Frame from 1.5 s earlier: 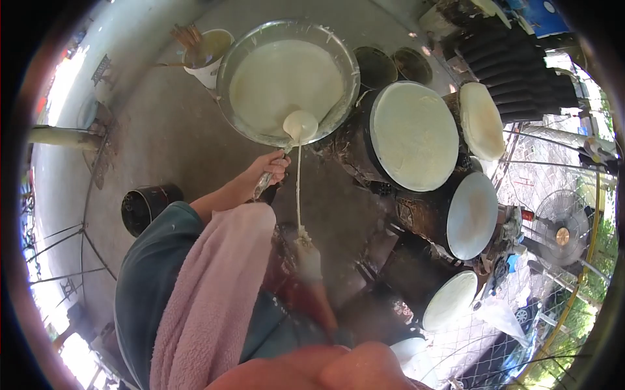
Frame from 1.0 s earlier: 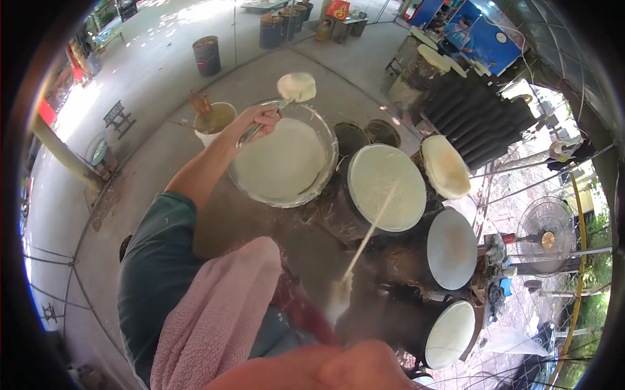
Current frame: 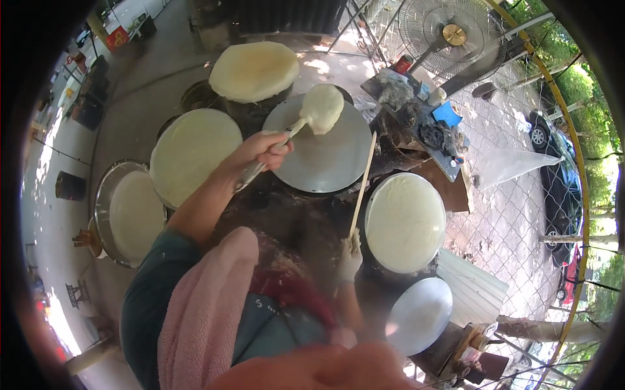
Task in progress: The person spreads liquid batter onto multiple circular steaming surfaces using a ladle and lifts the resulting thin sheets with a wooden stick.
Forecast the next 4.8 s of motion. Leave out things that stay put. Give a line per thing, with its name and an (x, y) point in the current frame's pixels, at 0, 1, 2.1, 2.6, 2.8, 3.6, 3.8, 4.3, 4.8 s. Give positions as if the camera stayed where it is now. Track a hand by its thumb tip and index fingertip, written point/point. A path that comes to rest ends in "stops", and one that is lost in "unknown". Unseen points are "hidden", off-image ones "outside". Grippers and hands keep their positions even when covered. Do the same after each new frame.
metal ladle: (298, 127) (265, 116) (221, 158) (223, 169) (229, 159) (267, 176) (276, 182) (197, 164) (217, 171)
long flat wooden stick: (362, 187) (335, 150) (333, 127) (324, 143) (335, 124) (322, 165) (342, 173) (298, 153) (322, 158)
left hand: (286, 134)/(289, 148) (257, 139)/(254, 140) (231, 184)/(231, 192) (233, 196)/(232, 203) (232, 179)/(229, 184) (249, 206)/(246, 204) (253, 214)/(249, 211) (192, 196)/(189, 195) (217, 206)/(212, 204)
right hand: (346, 240)/(357, 231) (330, 176)/(332, 175) (358, 159)/(356, 156) (354, 164)/(350, 160) (363, 146)/(360, 142) (365, 187)/(358, 182) (345, 211)/(337, 203) (289, 194)/(289, 196) (323, 197)/(326, 202)

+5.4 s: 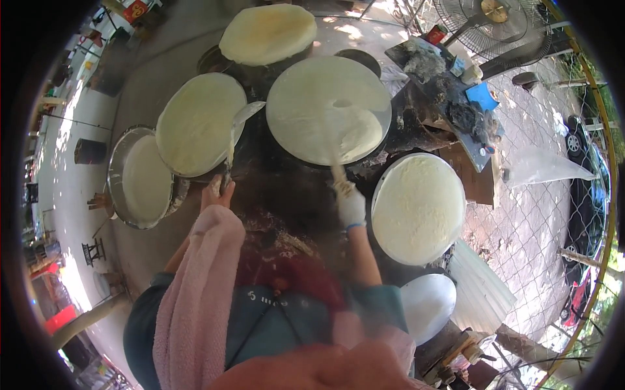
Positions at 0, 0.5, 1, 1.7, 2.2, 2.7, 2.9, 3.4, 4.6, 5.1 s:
metal ladle: (231, 144) (232, 151) (270, 121) (298, 116) (305, 98) (425, 310) (427, 335) (456, 301) (424, 257) (409, 254)
long flat wooden stick: (334, 146) (362, 88) (374, 138) (353, 146) (306, 153) (392, 338) (404, 352) (411, 330) (419, 311) (411, 303)
left hand: (231, 181)/(226, 180) (232, 188)/(226, 190) (268, 153)/(265, 155) (302, 128)/(299, 133) (288, 107)/(291, 118) (412, 298)/(404, 309) (418, 335)/(411, 335) (435, 304)/(439, 297) (399, 266)/(393, 268) (387, 268)/(381, 264)
right hand: (340, 185)/(342, 184) (369, 121)/(382, 118) (369, 180)/(373, 173) (331, 187)/(335, 183) (307, 191)/(308, 186) (352, 338)/(359, 339) (364, 352)/(370, 353) (383, 330)/(382, 325) (391, 332)/(393, 327) (387, 335)/(389, 328)

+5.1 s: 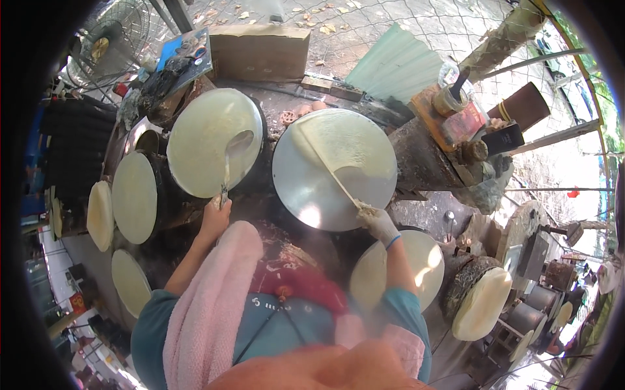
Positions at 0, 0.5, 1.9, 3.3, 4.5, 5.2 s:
metal ladle: (227, 172) (264, 145) (209, 174) (227, 203) (308, 193) (243, 198)
long flat wooden stick: (330, 170) (339, 176) (295, 178) (358, 144) (346, 210) (327, 213)
left hand: (230, 199)/(228, 203) (254, 168)/(249, 166) (202, 203)/(201, 201) (225, 239)/(223, 239) (311, 205)/(307, 207) (226, 214)/(236, 223)
right hand: (361, 214)/(358, 206) (376, 213)/(372, 202) (295, 221)/(296, 226) (362, 201)/(377, 190) (341, 246)/(341, 242) (331, 254)/(334, 246)

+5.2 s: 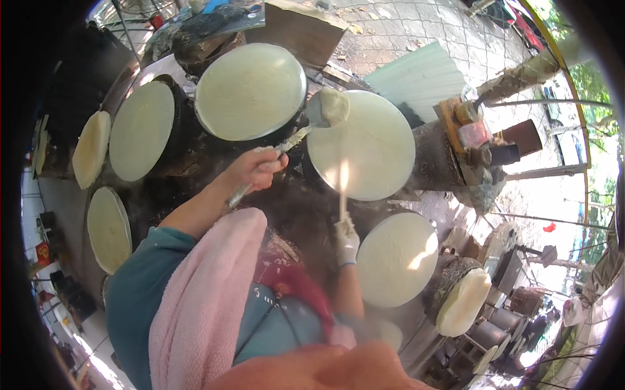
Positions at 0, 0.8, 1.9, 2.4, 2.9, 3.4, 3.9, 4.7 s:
metal ladle: (298, 136) (127, 181) (142, 329) (149, 354) (135, 353) (116, 334) (121, 338) (130, 339)
long flat wooden stick: (344, 185) (312, 95) (72, 133) (41, 197) (103, 178) (108, 173) (52, 213) (70, 189)
thin round cooked sheet: (250, 92) (250, 92) (139, 141) (90, 235) (127, 224) (129, 224) (100, 245) (85, 160)
thin round cooked sheet: (108, 229) (108, 229) (108, 229) hidden hidden hidden (89, 264) hidden
left hand: (271, 150)/(283, 160) (127, 205)/(133, 198) (153, 340)/(150, 332) (159, 359)/(156, 353) (145, 363)/(141, 357) (126, 347)/(122, 339) (129, 347)/(127, 341) (139, 348)/(136, 343)
right hand: (342, 226)/(344, 219) (325, 130)/(335, 118) (120, 127)/(114, 114) (61, 210)/(59, 202) (123, 197)/(122, 186) (126, 195)/(125, 182) (80, 232)/(77, 223) (72, 172)/(71, 169)

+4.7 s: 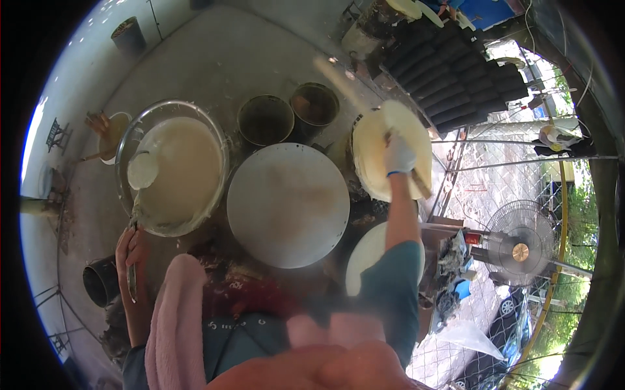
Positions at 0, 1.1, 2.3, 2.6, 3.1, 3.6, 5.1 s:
metal ladle: (136, 207) (188, 194) (129, 158) (216, 177) (304, 212) (236, 156) (179, 212)
long flat wooden stick: (369, 117) (232, 257) (247, 272) (281, 261) (325, 234) (333, 230) (311, 213)
left hand: (128, 230)/(134, 227) (177, 204)/(175, 203) (128, 180)/(131, 190) (211, 175)/(214, 186) (302, 222)/(299, 223) (218, 185)/(220, 179) (185, 240)/(185, 248)
right hand: (391, 140)/(394, 136) (226, 309)/(241, 298) (220, 314)/(236, 307) (254, 302)/(269, 295) (303, 273)/(318, 267) (308, 264)/(318, 260) (324, 236)/(325, 226)

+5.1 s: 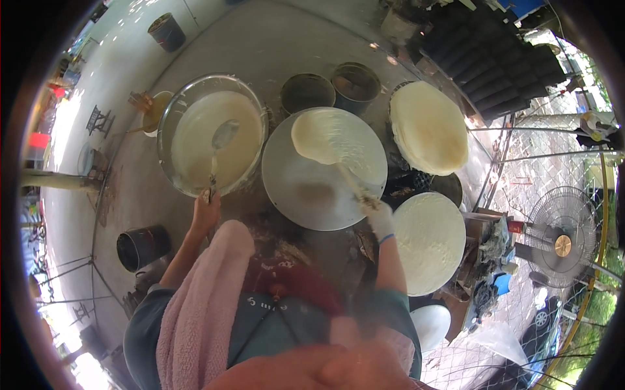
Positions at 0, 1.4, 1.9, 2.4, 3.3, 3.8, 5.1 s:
metal ladle: (215, 166) (264, 200) (191, 139) (182, 165) (199, 193) (204, 192) (294, 160)
long flat wooden stick: (350, 178) (345, 218) (293, 183) (305, 203) (347, 190) (377, 204) (324, 195)
left hand: (217, 193)/(216, 200) (239, 221)/(237, 219) (185, 169)/(188, 171) (183, 191)/(182, 198) (200, 221)/(198, 228) (205, 220)/(202, 226) (279, 158)/(280, 164)
right hand: (361, 203)/(363, 194) (343, 246)/(342, 234) (276, 195)/(275, 198) (299, 229)/(304, 231) (351, 234)/(360, 226) (343, 237)/(354, 229) (303, 236)/(306, 232)

